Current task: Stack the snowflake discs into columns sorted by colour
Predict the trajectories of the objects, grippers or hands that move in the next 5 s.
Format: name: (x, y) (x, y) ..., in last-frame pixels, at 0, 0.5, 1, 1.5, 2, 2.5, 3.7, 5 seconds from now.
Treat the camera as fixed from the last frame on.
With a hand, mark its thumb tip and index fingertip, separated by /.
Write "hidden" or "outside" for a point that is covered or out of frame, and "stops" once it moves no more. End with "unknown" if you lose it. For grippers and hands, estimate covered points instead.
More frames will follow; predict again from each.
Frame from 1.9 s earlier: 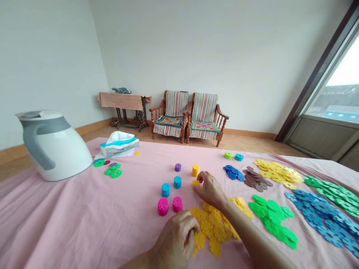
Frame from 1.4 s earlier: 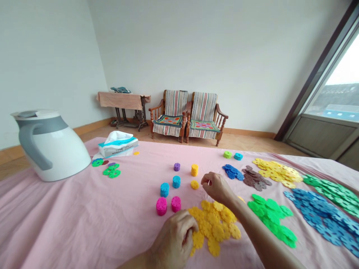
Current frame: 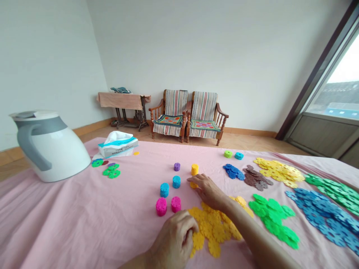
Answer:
yellow snowflake disc: hidden hidden hidden (206, 205) (206, 205) (206, 205) (195, 182) (194, 183)

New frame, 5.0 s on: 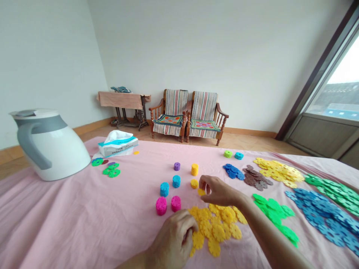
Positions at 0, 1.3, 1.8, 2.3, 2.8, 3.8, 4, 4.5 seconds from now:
yellow snowflake disc: (201, 192) (194, 182) stops
yellow snowflake disc: hidden hidden hidden (199, 203) (197, 202) (196, 198) (197, 198) (200, 176)
right hand: (207, 198)/(203, 191) (198, 181)/(197, 178) (212, 219)/(201, 210) (206, 205)/(198, 200) (200, 208)/(196, 200) (202, 200)/(197, 198) (201, 204)/(196, 196) (202, 178)/(203, 178)

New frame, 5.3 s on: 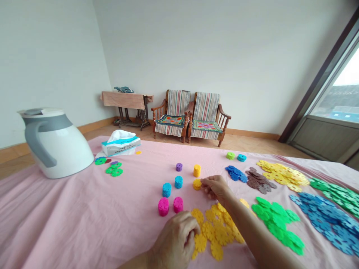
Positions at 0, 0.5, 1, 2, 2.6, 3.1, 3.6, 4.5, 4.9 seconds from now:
yellow snowflake disc: hidden hidden hidden hidden (200, 243) (200, 243) (201, 244) (201, 232) (194, 215)
left hand: (188, 235)/(198, 239) (188, 235)/(199, 239) (187, 236)/(198, 240) (187, 236)/(198, 239) (187, 235)/(198, 238) (188, 235)/(198, 240) (202, 254)/(201, 242) (195, 242)/(204, 230) (193, 223)/(196, 210)
right hand: (202, 181)/(203, 186) (204, 179)/(204, 184) (202, 190)/(191, 180) (198, 189)/(191, 179) (208, 185)/(203, 191) (215, 182)/(212, 188) (216, 182)/(214, 186) (218, 182)/(212, 183) (206, 201)/(200, 196)

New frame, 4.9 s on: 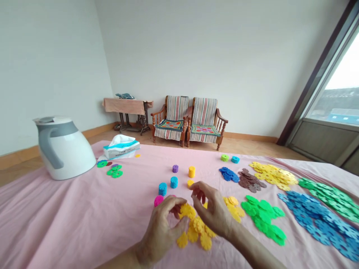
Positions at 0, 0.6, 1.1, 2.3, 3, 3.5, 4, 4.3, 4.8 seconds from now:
yellow snowflake disc: (185, 210) (202, 188) (204, 186) (191, 182) (191, 182) (191, 184) (191, 183) (190, 184) (197, 201)
left hand: (184, 216)/(187, 204) (185, 229)/(187, 235) (185, 248)/(181, 256) (178, 246)/(174, 250) (178, 249)/(174, 251) (178, 249)/(173, 251) (178, 248)/(174, 251) stops
right hand: (196, 197)/(191, 193) (207, 187)/(207, 189) (207, 189)/(204, 187) (196, 181)/(196, 182) (191, 190)/(186, 182) (192, 187)/(187, 186) (190, 190)/(187, 187) (189, 187)/(185, 188) (206, 202)/(201, 199)

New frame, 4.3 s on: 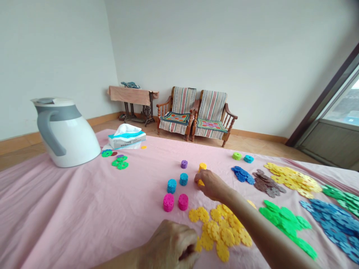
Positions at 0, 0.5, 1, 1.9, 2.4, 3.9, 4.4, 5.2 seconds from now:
yellow snowflake disc: (201, 182) (210, 202) (211, 200) (207, 174) (201, 181) stops
right hand: (200, 185)/(195, 185) (221, 204)/(214, 200) (214, 205)/(210, 200) (209, 177)/(207, 178) (199, 185)/(198, 174) (212, 187)/(205, 178) (212, 187)/(205, 178) (238, 211)/(226, 205)

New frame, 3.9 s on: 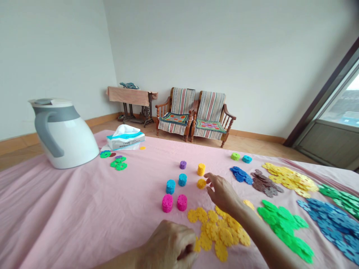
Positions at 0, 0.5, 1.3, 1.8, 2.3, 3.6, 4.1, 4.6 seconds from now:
yellow snowflake disc: hidden hidden (227, 207) (219, 201) (217, 189) (201, 181) stops
right hand: (211, 188)/(204, 178) (211, 188)/(204, 179) (237, 211)/(225, 205) (227, 207)/(222, 200) (221, 194)/(217, 189) (214, 187)/(209, 186) (221, 209)/(210, 204) (220, 199)/(217, 197)

